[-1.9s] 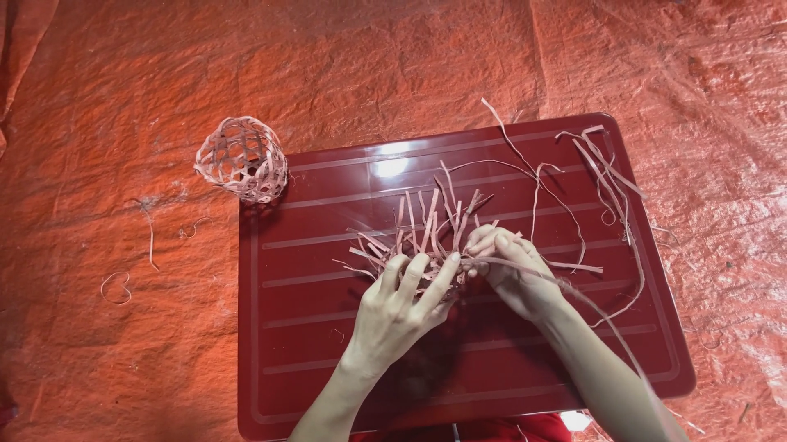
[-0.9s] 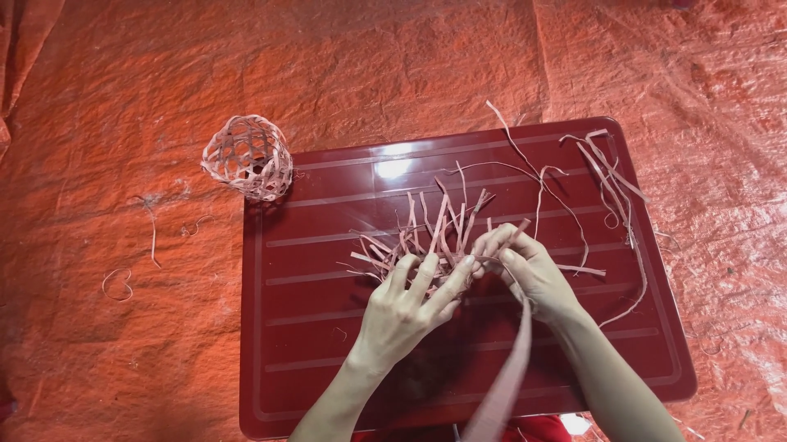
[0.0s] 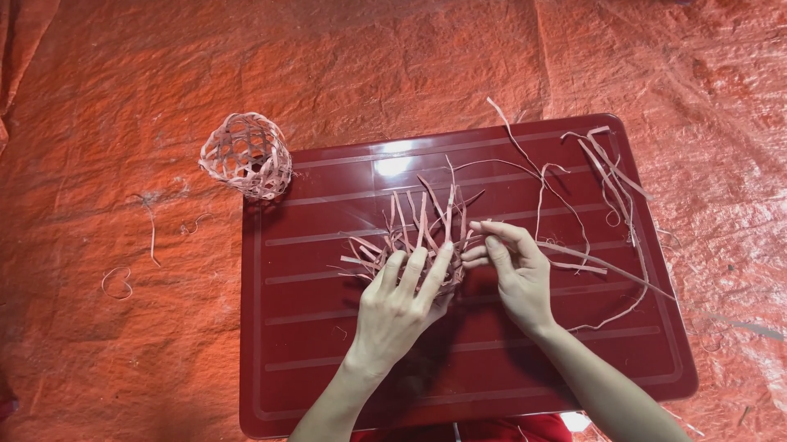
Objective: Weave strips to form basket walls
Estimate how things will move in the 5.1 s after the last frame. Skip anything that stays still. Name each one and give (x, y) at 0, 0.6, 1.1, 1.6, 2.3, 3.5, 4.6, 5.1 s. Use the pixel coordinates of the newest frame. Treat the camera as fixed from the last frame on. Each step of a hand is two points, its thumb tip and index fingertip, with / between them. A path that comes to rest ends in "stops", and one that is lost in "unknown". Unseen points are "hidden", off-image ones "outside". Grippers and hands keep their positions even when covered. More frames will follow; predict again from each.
unfinished pink woven basket: (421, 260) (423, 258) (419, 255) (446, 263) (442, 267) (428, 272) (427, 271) (453, 266)
long pink weaving strip: (588, 258) (600, 247) (600, 257) (611, 271) (592, 246) (573, 241) (559, 249) (595, 250)
left hand: (451, 281)/(448, 246) (451, 281)/(448, 250) (448, 283)/(439, 247) (450, 280)/(470, 261) (481, 310)/(452, 255) (437, 291)/(443, 278) (430, 291)/(474, 272) (473, 305)/(466, 269)
right hand: (489, 241)/(482, 225) (489, 247)/(479, 251) (502, 266)/(500, 215) (487, 270)/(484, 252) (471, 272)/(480, 268) (461, 291)/(455, 285) (458, 293)/(457, 294) (486, 268)/(485, 263)

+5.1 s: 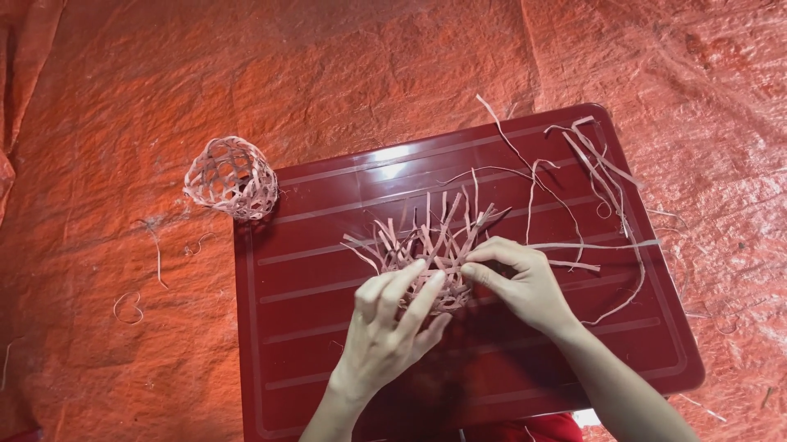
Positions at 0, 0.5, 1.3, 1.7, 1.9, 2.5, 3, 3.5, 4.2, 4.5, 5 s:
unfinished pink woven basket: (428, 273) (427, 270) (426, 271) (429, 271) (429, 272) (428, 269) (437, 277) (419, 281) (408, 286) stops
long pink weaving strip: (568, 246) (574, 251) (578, 249) (587, 261) (581, 248) (511, 246) (557, 271) (525, 346) (504, 354) (555, 335) (551, 334)
left hand: (449, 310)/(438, 276) (443, 303)/(444, 266) (438, 290)/(447, 272) (444, 295)/(442, 270) (443, 298)/(435, 269) (429, 302)/(397, 255) (439, 311)/(411, 264) (450, 304)/(430, 278) (416, 296)/(424, 289) (424, 292)/(433, 283) (440, 298)/(435, 286)
right hand: (462, 272)/(461, 267) (459, 271)/(460, 267) (457, 277)/(459, 273) (459, 284)/(460, 268) (458, 279)/(460, 268) (478, 304)/(488, 287) (479, 262)/(470, 258) (449, 274)/(447, 271) (453, 302)/(446, 305) (447, 291)/(441, 281) (446, 298)/(446, 283)

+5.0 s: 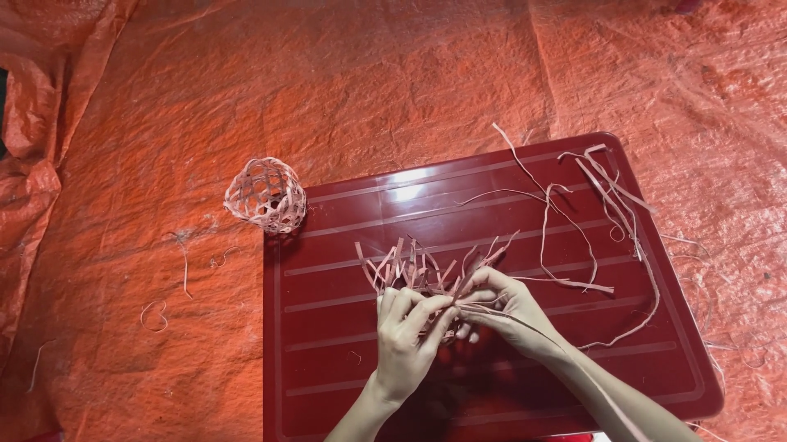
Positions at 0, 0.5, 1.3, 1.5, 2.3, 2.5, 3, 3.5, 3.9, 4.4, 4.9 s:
long pink weaving strip: (563, 350) (562, 346) (585, 342) (587, 334) (598, 316) (598, 315) (603, 313) (580, 295) (578, 301) (593, 319) (594, 285)
left hand: (454, 310)/(449, 299) (448, 304)/(442, 300) (447, 311)/(442, 308) (449, 313)/(452, 305) (429, 300)/(408, 276) (422, 301)/(409, 277) (473, 338)/(435, 289) (436, 312)/(450, 292) (463, 327)/(457, 288) stops

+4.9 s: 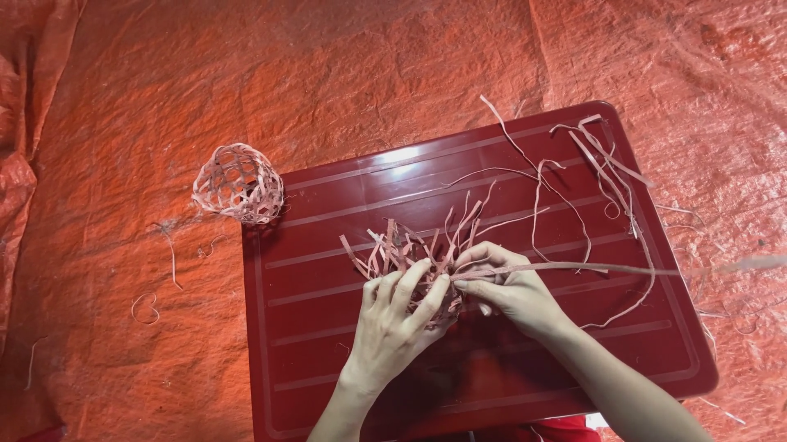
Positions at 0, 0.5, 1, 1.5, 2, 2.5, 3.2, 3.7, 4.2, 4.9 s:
unfinished pink woven basket: (421, 285) (419, 277) (422, 275) (424, 280) (416, 287) (413, 294) (413, 292) (414, 299) stops
long pink weaving strip: (596, 266) (577, 324) (586, 303) (589, 265) (546, 349) (551, 352) (509, 365) (549, 363) (542, 359) (566, 348)
left hand: (457, 310)/(445, 278) (453, 308)/(453, 283) (454, 304)/(450, 275) (422, 317)/(380, 278) (443, 304)/(423, 279) (432, 308)/(433, 297) (418, 309)/(419, 305) (427, 317)/(434, 283) (419, 312)/(431, 307) (411, 298)/(418, 293)
right hand: (456, 282)/(455, 269) (462, 283)/(460, 272) (462, 283)/(460, 273) (472, 263)/(471, 268) (458, 301)/(449, 288) (449, 318)/(448, 302) (451, 292)/(445, 282) (443, 297)/(446, 307) (444, 290)/(446, 302) (442, 312)/(437, 299)

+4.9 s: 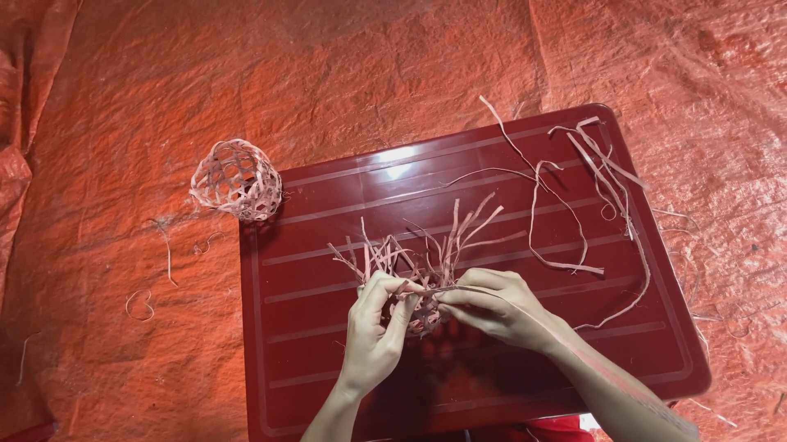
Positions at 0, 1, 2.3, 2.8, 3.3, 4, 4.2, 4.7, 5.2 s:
long pink weaving strip: (566, 346) (568, 337) (504, 357) (562, 294) (522, 254) (533, 267) (521, 268) (531, 277) (540, 284)
left hand: (413, 295)/(420, 291) (417, 305)/(424, 300) (417, 303)/(416, 299) (411, 299)/(412, 290) (410, 299)/(416, 293) (417, 305)/(413, 290) (423, 303)/(409, 289) (420, 298)/(416, 284) (434, 299)/(410, 276)
right hand: (443, 310)/(439, 297) (430, 321)/(427, 313) (458, 303)/(453, 305) (451, 299)/(450, 278) (438, 294)/(449, 276) (435, 308)/(438, 292) (435, 304)/(436, 293) (441, 297)/(449, 292) (446, 292)/(447, 298)

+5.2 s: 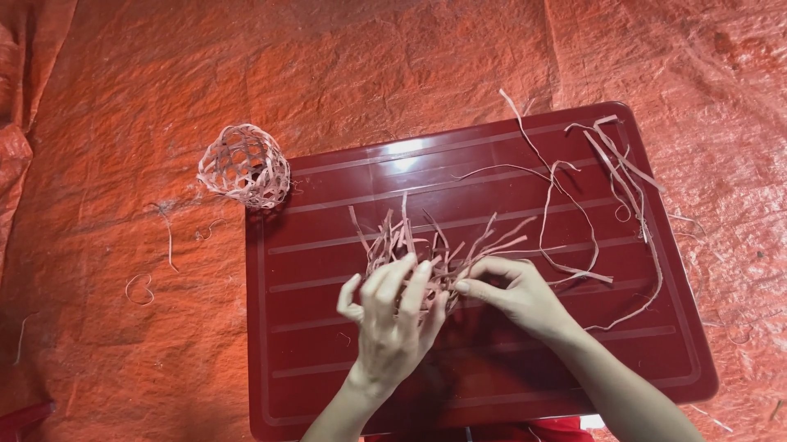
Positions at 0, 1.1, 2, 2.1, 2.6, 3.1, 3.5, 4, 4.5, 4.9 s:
unfinished pink woven basket: (416, 277) (431, 278) (435, 275) (434, 275) (434, 273) (436, 275) (435, 264) (435, 262) (435, 258) (447, 264)
long pink weaving strip: (553, 282) (527, 230) (527, 238) (526, 238) (525, 242) (535, 246) (556, 260) (580, 256) (610, 260) (531, 233)
left hand: (446, 293)/(424, 270) (442, 307)/(429, 273) (430, 316)/(454, 277) (432, 310)/(451, 279) (454, 305)/(444, 269) (444, 305)/(454, 276) (434, 298)/(430, 258) (428, 302)/(443, 260) (425, 296)/(424, 253) (433, 304)/(450, 268)
right hand: (457, 287)/(458, 293) (473, 276)/(477, 277) (470, 286)/(475, 291) (471, 285)/(472, 287) (469, 287)/(467, 282) (467, 284)/(467, 288) (470, 281)/(479, 265) (476, 264)/(478, 253) (492, 284)/(484, 275) (501, 269)/(491, 247)

